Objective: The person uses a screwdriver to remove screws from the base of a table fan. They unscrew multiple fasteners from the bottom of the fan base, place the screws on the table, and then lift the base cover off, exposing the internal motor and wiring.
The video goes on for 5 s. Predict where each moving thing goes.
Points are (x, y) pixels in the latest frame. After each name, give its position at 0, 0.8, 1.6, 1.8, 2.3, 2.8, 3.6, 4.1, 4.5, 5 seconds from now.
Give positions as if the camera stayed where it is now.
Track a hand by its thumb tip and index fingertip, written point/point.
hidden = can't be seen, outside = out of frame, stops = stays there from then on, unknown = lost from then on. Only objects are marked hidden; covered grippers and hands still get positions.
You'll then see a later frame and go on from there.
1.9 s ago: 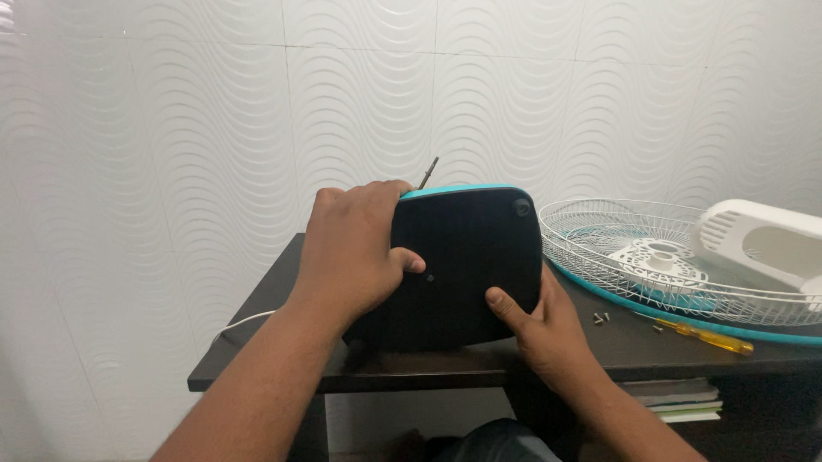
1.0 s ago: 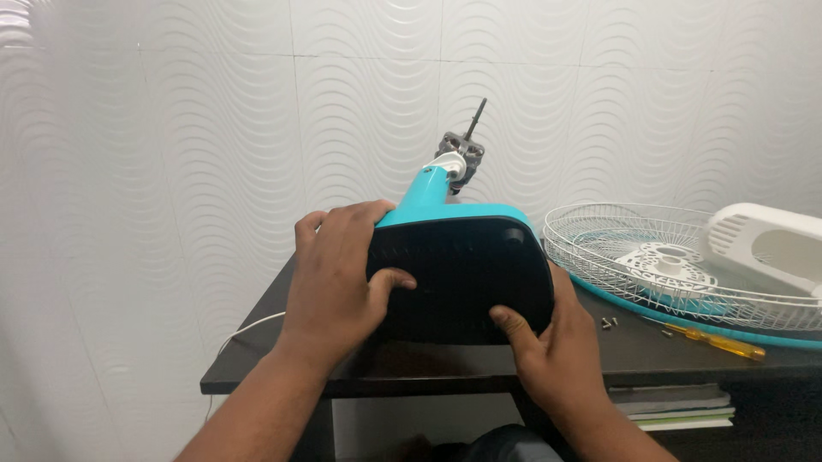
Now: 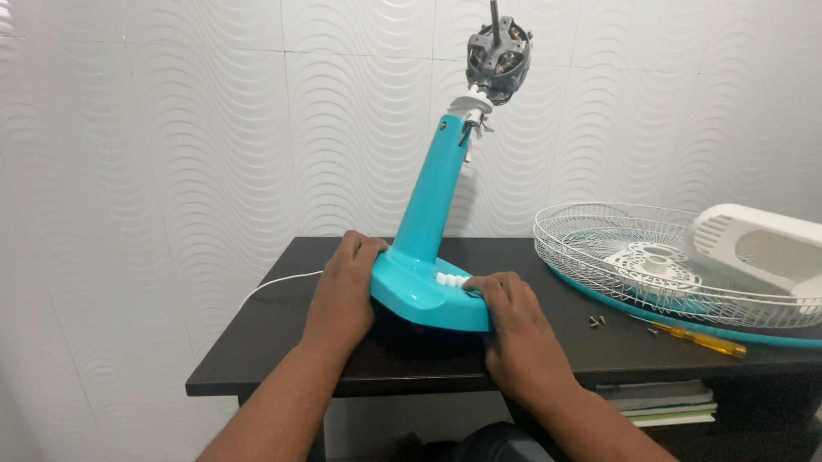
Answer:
left hand: (361, 285)/(383, 249) (360, 284)/(377, 253) (343, 284)/(355, 261) (350, 284)/(359, 259) (429, 311)/(395, 260) (434, 322)/(411, 284) (434, 321)/(423, 283) (445, 318)/(404, 253) (443, 320)/(411, 270) (442, 320)/(406, 266)
right hand: (490, 334)/(468, 288) (439, 344)/(459, 276) (435, 342)/(457, 283) (430, 345)/(456, 282) (418, 337)/(448, 278) (422, 336)/(448, 270) (424, 340)/(444, 275) (429, 338)/(454, 282) (426, 337)/(437, 278) (426, 339)/(430, 288)

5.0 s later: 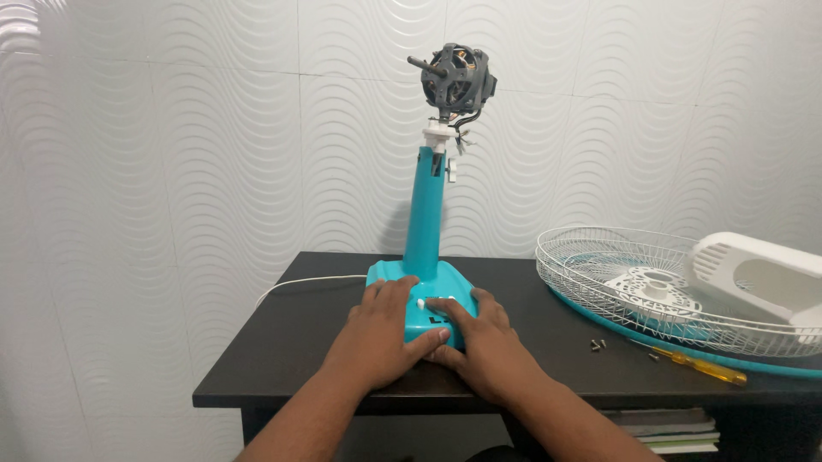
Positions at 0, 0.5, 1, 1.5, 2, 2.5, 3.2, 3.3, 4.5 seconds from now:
left hand: (445, 336)/(410, 281) (447, 338)/(417, 308) (447, 338)/(421, 278) (445, 338)/(428, 303) (445, 337)/(416, 286) (446, 336)/(420, 291) (445, 337)/(427, 302) stops
right hand: (429, 354)/(433, 304) (428, 355)/(449, 288) (432, 355)/(450, 293) (428, 353)/(439, 292) (430, 352)/(445, 292) (431, 354)/(448, 291) (429, 352)/(442, 291) (430, 352)/(442, 295) (429, 351)/(455, 303)

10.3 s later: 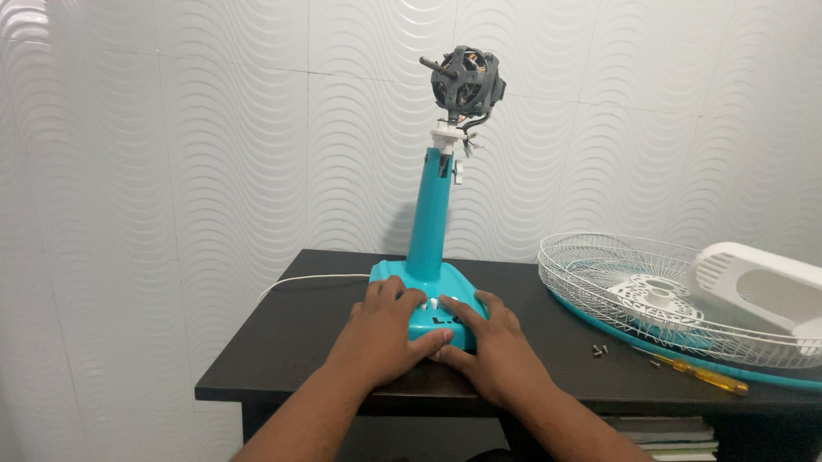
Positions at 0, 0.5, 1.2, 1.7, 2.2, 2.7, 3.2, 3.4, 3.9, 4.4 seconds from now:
right hand: (433, 354)/(443, 296) (433, 351)/(455, 292) (433, 351)/(444, 300) (432, 352)/(451, 298) (433, 354)/(447, 289) (434, 352)/(452, 288) (433, 352)/(452, 294) (434, 352)/(447, 291) (436, 350)/(458, 280) (435, 350)/(456, 287)

